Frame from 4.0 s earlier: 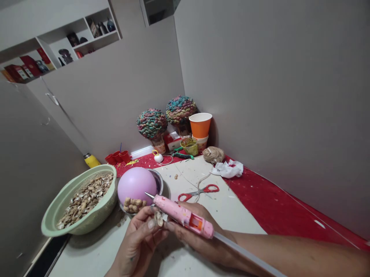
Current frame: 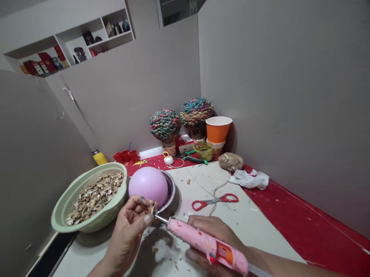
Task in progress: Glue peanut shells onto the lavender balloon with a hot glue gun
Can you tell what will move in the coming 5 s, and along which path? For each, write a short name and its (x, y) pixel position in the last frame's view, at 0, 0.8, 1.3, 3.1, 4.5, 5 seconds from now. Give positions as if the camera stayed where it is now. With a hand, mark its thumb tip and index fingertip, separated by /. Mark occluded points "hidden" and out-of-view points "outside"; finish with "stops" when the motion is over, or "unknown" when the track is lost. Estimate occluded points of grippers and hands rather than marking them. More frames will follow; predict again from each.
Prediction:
pink hot glue gun: (205, 244) (201, 238) (199, 234) (198, 235) stops
left hand: (153, 214)/(147, 204) (155, 214)/(147, 204) (154, 214)/(147, 204) (151, 210)/(145, 199) (154, 212)/(147, 199) (153, 209)/(145, 197)
right hand: (185, 251)/(189, 250) (182, 243)/(196, 248) (183, 242)/(190, 244) (183, 244)/(195, 245) (184, 244)/(203, 246) (183, 245)/(203, 249)

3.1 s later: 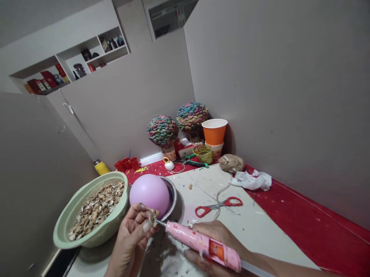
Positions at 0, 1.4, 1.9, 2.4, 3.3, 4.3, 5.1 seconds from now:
pink hot glue gun: (202, 245) (203, 246) (201, 247) (200, 245) (202, 205) (206, 212) (206, 212)
peanut shell: (153, 218) (156, 220) (155, 217) (152, 215) (114, 218) (105, 219) (118, 209)
left hand: (151, 220)/(146, 208) (155, 222)/(147, 209) (153, 219)/(145, 206) (150, 217)/(143, 205) (108, 219)/(104, 204) (100, 219)/(99, 207) (113, 209)/(111, 201)
right hand: (186, 255)/(199, 256) (186, 255)/(207, 256) (185, 256)/(207, 260) (187, 256)/(204, 258) (210, 213)/(213, 210) (167, 223)/(136, 190) (154, 208)/(143, 177)

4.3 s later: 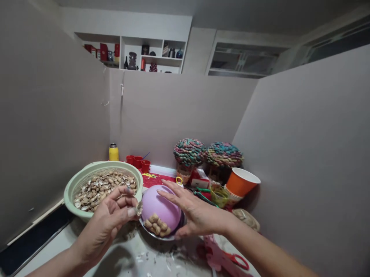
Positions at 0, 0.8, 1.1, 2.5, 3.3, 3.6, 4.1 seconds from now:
peanut shell: (139, 209) (143, 204) (159, 202) (161, 200) hidden hidden hidden
lavender balloon: (161, 209) (161, 207) (161, 208) (160, 207) (161, 208) (167, 208) (170, 210)
left hand: (137, 207)/(132, 193) (141, 202)/(136, 192) (161, 204)/(152, 197) (164, 201)/(165, 200) (155, 198)/(159, 188) (159, 195)/(165, 182) (164, 202)/(168, 189)
right hand: (178, 241)/(158, 193) (168, 219)/(163, 183) (166, 220)/(160, 184) (165, 217)/(164, 184) (165, 219)/(164, 184) (169, 217)/(167, 184) (181, 212)/(178, 187)

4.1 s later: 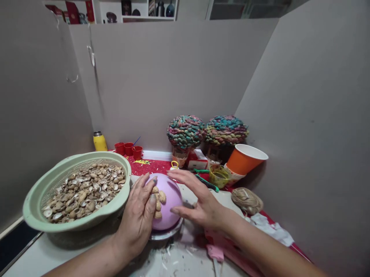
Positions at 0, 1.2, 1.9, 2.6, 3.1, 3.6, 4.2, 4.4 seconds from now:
pink hot glue gun: (216, 246) (216, 246) (216, 246) (216, 246) (216, 246) (216, 246) (213, 236) (212, 235)
lavender balloon: (162, 202) (160, 200) (161, 201) (160, 200) (161, 200) (162, 204) (154, 211) (154, 211)
left hand: (152, 198)/(157, 180) (155, 200)/(161, 185) (156, 202)/(162, 186) (155, 202)/(160, 184) (153, 201)/(159, 182) (144, 200)/(145, 174) (111, 229)/(109, 190) (114, 243)/(109, 208)
right hand: (172, 209)/(168, 179) (168, 203)/(163, 203) (171, 206)/(162, 200) (170, 206)/(164, 201) (178, 212)/(169, 197) (277, 234)/(282, 265) (229, 251)/(217, 237) (229, 253)/(209, 225)

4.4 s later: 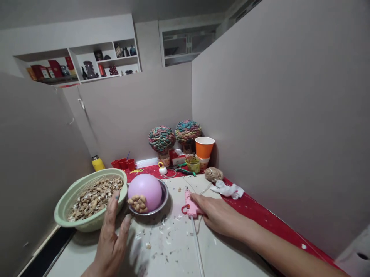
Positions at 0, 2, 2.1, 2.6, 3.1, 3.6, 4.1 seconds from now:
pink hot glue gun: (191, 205) (176, 172) (176, 172) (175, 174) (181, 165) (178, 177) (175, 181)
lavender balloon: (145, 193) (150, 189) (151, 187) (151, 189) (151, 183) (157, 182) (154, 183)
left hand: (124, 217)/(117, 196) (149, 200)/(139, 179) (150, 196)/(140, 175) (150, 196)/(138, 174) (139, 186)/(140, 174) (156, 177)/(158, 176) (153, 178)/(158, 178)
right hand: (203, 212)/(189, 199) (165, 177)/(160, 178) (165, 175)/(160, 178) (166, 177)/(163, 181) (172, 168)/(171, 180) (174, 186)/(170, 200) (170, 190)/(167, 205)

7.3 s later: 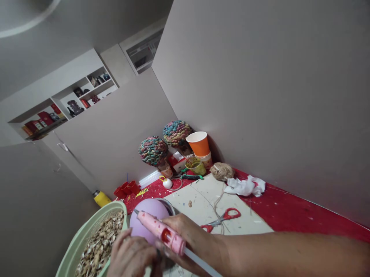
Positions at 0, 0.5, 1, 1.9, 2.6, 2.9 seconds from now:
pink hot glue gun: (161, 232) (171, 227) (169, 241) (167, 247) (167, 254) (169, 254)
right hand: (162, 249)/(174, 245) (154, 250)/(161, 261) (156, 273)/outside (155, 265)/(165, 269) outside (155, 269)/(167, 276)

